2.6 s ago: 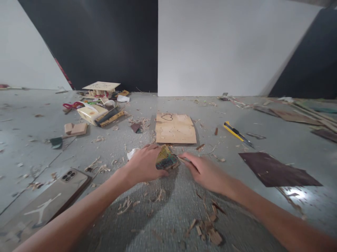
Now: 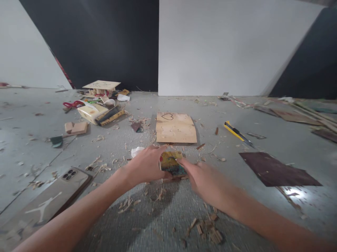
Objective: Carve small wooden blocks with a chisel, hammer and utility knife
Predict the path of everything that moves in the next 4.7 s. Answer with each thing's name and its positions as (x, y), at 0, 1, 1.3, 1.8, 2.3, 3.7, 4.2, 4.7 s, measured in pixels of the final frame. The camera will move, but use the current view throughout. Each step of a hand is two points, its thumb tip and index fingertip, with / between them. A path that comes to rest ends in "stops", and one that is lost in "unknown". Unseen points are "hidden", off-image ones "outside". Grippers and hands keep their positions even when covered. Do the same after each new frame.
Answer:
small wooden block with a yellow-green printed face: (172, 164) (174, 164) (175, 165) (173, 162) (170, 150) (164, 157) (171, 161) (167, 161)
wooden-handled chisel: (180, 162) (185, 160) (187, 160) (200, 155) (210, 146) (205, 150) stops
yellow and black utility knife: (237, 133) (237, 133) (237, 133) (237, 133) (237, 133) (228, 138) (223, 144) (230, 144)
left hand: (171, 177)/(168, 156) (174, 179)/(167, 150) (174, 179)/(168, 151) (171, 174)/(169, 148) (166, 148)/(168, 134) (161, 155)/(163, 135) (166, 158)/(175, 154) (155, 160)/(166, 160)

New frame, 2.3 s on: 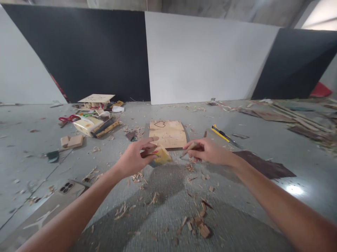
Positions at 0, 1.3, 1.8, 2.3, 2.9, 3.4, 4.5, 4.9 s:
small wooden block with a yellow-green printed face: (161, 155) (155, 162) (161, 165) (159, 166) (159, 167) (157, 168) (157, 168) (154, 165)
wooden-handled chisel: (191, 149) (185, 154) stops
yellow and black utility knife: (223, 135) (216, 141) (211, 146) (214, 145) (177, 167) (173, 170) (172, 172) (177, 170)
left hand: (157, 154)/(158, 141) (152, 161)/(154, 142) (156, 163)/(164, 159) (147, 165)/(158, 165) (151, 164)/(157, 166) (150, 164)/(156, 165) stops
right hand: (188, 152)/(186, 153) (222, 137)/(219, 137) (219, 144)/(209, 137) (215, 154)/(211, 153) (177, 170)/(178, 166) (174, 172)/(174, 167) (177, 172)/(175, 169) (181, 173)/(178, 170)

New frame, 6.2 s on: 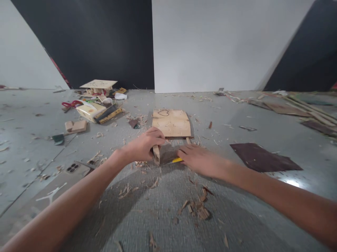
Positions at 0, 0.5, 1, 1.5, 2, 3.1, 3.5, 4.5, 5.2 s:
small wooden block with a yellow-green printed face: (156, 154) (149, 145) (148, 149) (152, 153) stops
yellow and black utility knife: (177, 160) (185, 151) (190, 138) (175, 158) (171, 161) (174, 160) (172, 160) (173, 162) (175, 160)
left hand: (154, 150)/(156, 152) (143, 142)/(149, 142) (141, 144)/(150, 146) (150, 149)/(155, 152) (151, 149)/(169, 143) (152, 150)/(156, 152) (149, 149)/(155, 150) (152, 151)/(157, 152) (152, 152)/(157, 153)
right hand: (185, 160)/(181, 160) (187, 156)/(189, 164) (193, 145)/(189, 142) (181, 161)/(174, 157) (178, 163)/(176, 162) (181, 163)/(176, 159) (179, 163)/(180, 161) (180, 166)/(180, 163) (182, 165)/(183, 163)

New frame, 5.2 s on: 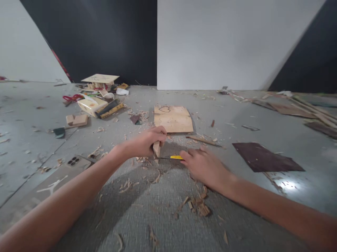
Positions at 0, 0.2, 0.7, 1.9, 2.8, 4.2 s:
small wooden block with a yellow-green printed face: (156, 149) (156, 149) (148, 138) (158, 139) (160, 143) (160, 144)
yellow and black utility knife: (176, 157) (173, 159) (183, 148) (185, 145) (220, 148) (176, 151)
left hand: (154, 148)/(159, 149) (152, 147)/(159, 148) (150, 140)/(153, 135) (153, 140)/(158, 143) (154, 142)/(161, 143) (150, 143)/(158, 145)
right hand: (183, 162)/(185, 160) (181, 163)/(182, 159) (180, 156)/(179, 150) (187, 145)/(189, 146) (223, 145)/(213, 171) (180, 154)/(184, 154)

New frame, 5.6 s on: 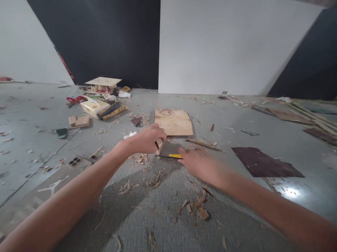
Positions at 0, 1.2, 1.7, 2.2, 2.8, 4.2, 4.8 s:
yellow and black utility knife: (175, 156) (179, 160) (175, 159) (178, 162) (181, 160) (183, 159) (183, 159)
right hand: (180, 160)/(181, 156) (184, 164)/(184, 162) (183, 163)/(183, 158) (185, 167)/(184, 164) (186, 164)/(186, 161) (187, 162)/(186, 162) (186, 162)/(186, 161)

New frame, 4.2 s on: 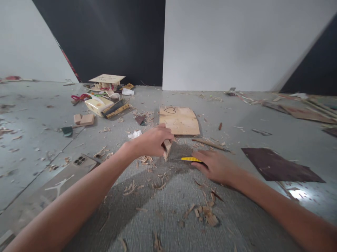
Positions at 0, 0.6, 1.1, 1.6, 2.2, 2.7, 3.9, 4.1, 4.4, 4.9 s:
yellow and black utility knife: (190, 160) (190, 159) (185, 161) (190, 159) (184, 159) (184, 160) (184, 160) (183, 160) (185, 162) (189, 154)

